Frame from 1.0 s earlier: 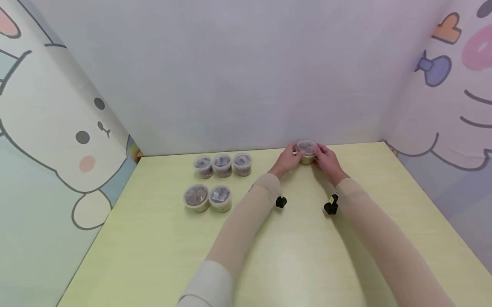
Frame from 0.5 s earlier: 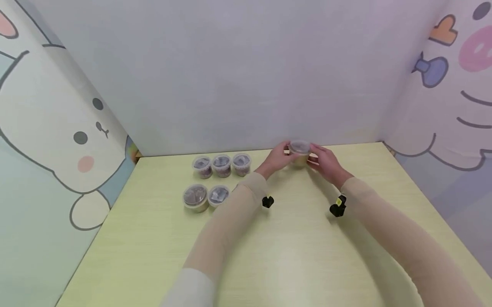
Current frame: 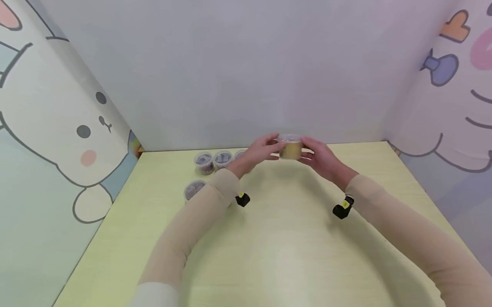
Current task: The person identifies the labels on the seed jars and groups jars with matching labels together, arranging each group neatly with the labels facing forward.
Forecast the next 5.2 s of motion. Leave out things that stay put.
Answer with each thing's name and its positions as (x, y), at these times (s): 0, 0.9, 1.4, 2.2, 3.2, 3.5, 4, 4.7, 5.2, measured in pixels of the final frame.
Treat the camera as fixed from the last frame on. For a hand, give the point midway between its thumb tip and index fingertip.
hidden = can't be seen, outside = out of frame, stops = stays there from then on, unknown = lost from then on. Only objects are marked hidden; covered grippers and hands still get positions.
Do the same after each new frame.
clear lidded jar of yellow seeds: (291, 147) (271, 165) (269, 166) (267, 168) (264, 169) (264, 171) (262, 171) (261, 172) (255, 174)
left hand: (284, 138) (264, 165) (262, 166) (259, 167) (257, 165) (257, 166) (255, 166) (252, 166) (247, 170)
right hand: (300, 138) (278, 158) (276, 160) (275, 160) (272, 162) (271, 163) (271, 163) (267, 165) (260, 167)

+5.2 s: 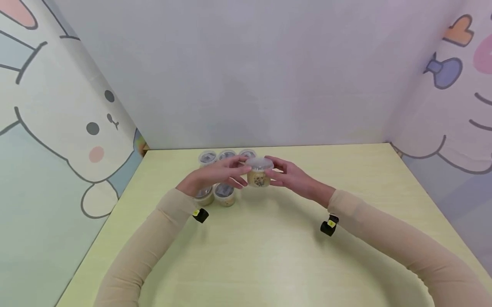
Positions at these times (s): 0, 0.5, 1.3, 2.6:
clear lidded jar of yellow seeds: (259, 172) (253, 183) (251, 189) (250, 190)
left hand: (252, 168) (249, 186) (246, 189) (244, 189)
right hand: (265, 165) (259, 181) (254, 186) (252, 187)

